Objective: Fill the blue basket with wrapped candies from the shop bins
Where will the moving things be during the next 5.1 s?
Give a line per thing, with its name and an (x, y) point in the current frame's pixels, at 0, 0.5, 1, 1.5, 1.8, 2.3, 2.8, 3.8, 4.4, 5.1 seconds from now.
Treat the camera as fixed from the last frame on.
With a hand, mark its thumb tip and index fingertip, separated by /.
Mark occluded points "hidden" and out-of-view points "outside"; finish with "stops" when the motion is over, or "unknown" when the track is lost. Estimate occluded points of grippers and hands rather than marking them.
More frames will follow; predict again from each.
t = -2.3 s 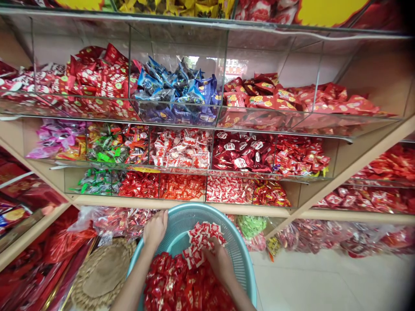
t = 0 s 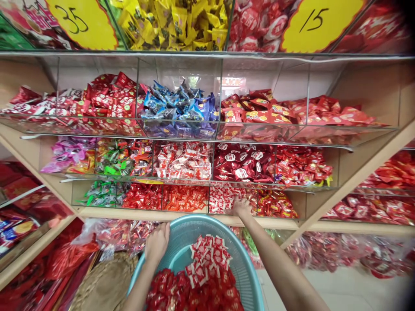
handful of red-and-white wrapped candies: hidden hidden hidden hidden hidden (239, 203) (244, 193) (230, 251) (234, 248) (236, 253)
right hand: (223, 210)/(237, 195) (223, 210)/(237, 196) (230, 212)/(237, 196) (235, 209)/(235, 199) (232, 211)/(234, 200) (235, 202)/(238, 198) (239, 189)/(240, 189) (232, 254)/(227, 247) (230, 250)/(227, 246) (229, 253)/(230, 252)

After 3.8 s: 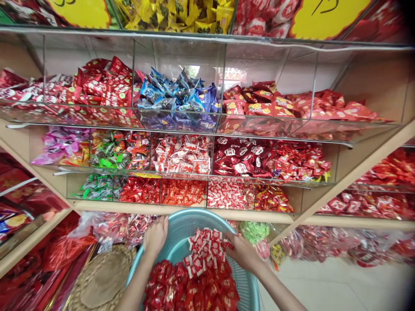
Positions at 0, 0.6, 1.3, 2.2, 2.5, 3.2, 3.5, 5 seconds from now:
handful of red-and-white wrapped candies: (228, 244) (232, 241) (234, 245) (240, 248) (241, 252) (226, 248) (226, 248) hidden
right hand: (229, 247)/(224, 240) (228, 242)/(225, 239) (227, 246)/(228, 245) (232, 235)/(230, 234) (233, 241)/(229, 233) (225, 247)/(220, 247) (228, 246)/(221, 241) (228, 221)/(228, 218)

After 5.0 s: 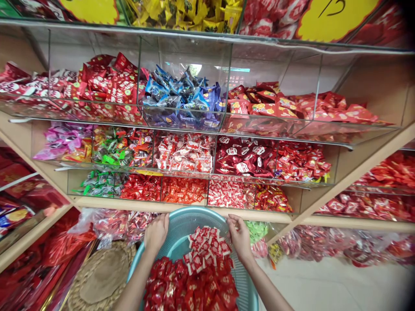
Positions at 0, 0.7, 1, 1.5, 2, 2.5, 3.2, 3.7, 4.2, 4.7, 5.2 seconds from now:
handful of red-and-white wrapped candies: hidden hidden hidden hidden hidden hidden hidden hidden hidden (233, 195) (242, 189)
right hand: (229, 219)/(229, 216) (230, 243)/(216, 224) (211, 242)/(205, 230) (206, 248)/(202, 232) (232, 199)/(235, 191) (224, 198)/(239, 190) (220, 198)/(237, 192) (219, 198)/(236, 193) (221, 197)/(232, 193) (227, 193)/(233, 191) (236, 184)/(239, 186)

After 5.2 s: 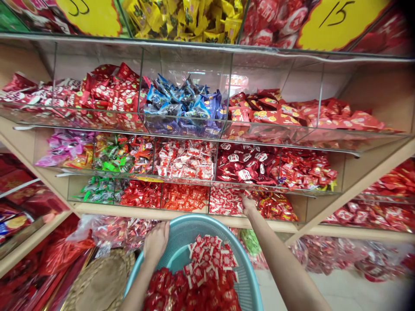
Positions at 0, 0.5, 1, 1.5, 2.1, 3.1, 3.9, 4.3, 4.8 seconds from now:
handful of red-and-white wrapped candies: (245, 196) (242, 209) (237, 226) (225, 247) (235, 248) (228, 243) (230, 257) (225, 262) (221, 257)

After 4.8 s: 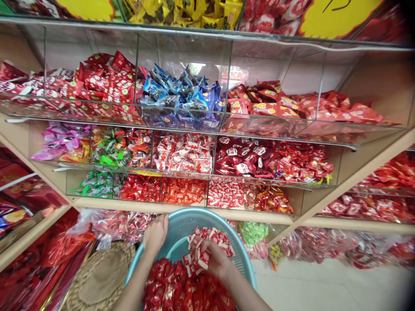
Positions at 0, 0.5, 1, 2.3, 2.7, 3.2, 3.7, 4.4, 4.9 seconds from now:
handful of red-and-white wrapped candies: (218, 247) (215, 244) (212, 240) hidden hidden hidden hidden hidden hidden

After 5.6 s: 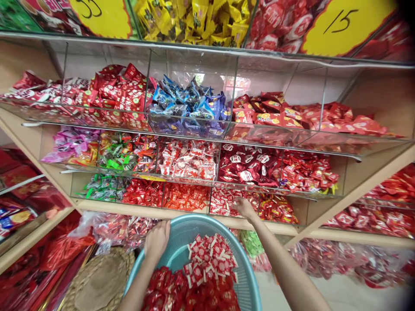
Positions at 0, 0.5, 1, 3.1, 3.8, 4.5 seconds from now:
handful of red-and-white wrapped candies: hidden hidden hidden (238, 203) (242, 204) (220, 251)
right hand: (233, 205)/(235, 202) (224, 202)/(242, 203) (222, 204)/(240, 201) (234, 199)/(237, 197) (240, 199)/(237, 197) (214, 249)/(214, 240)

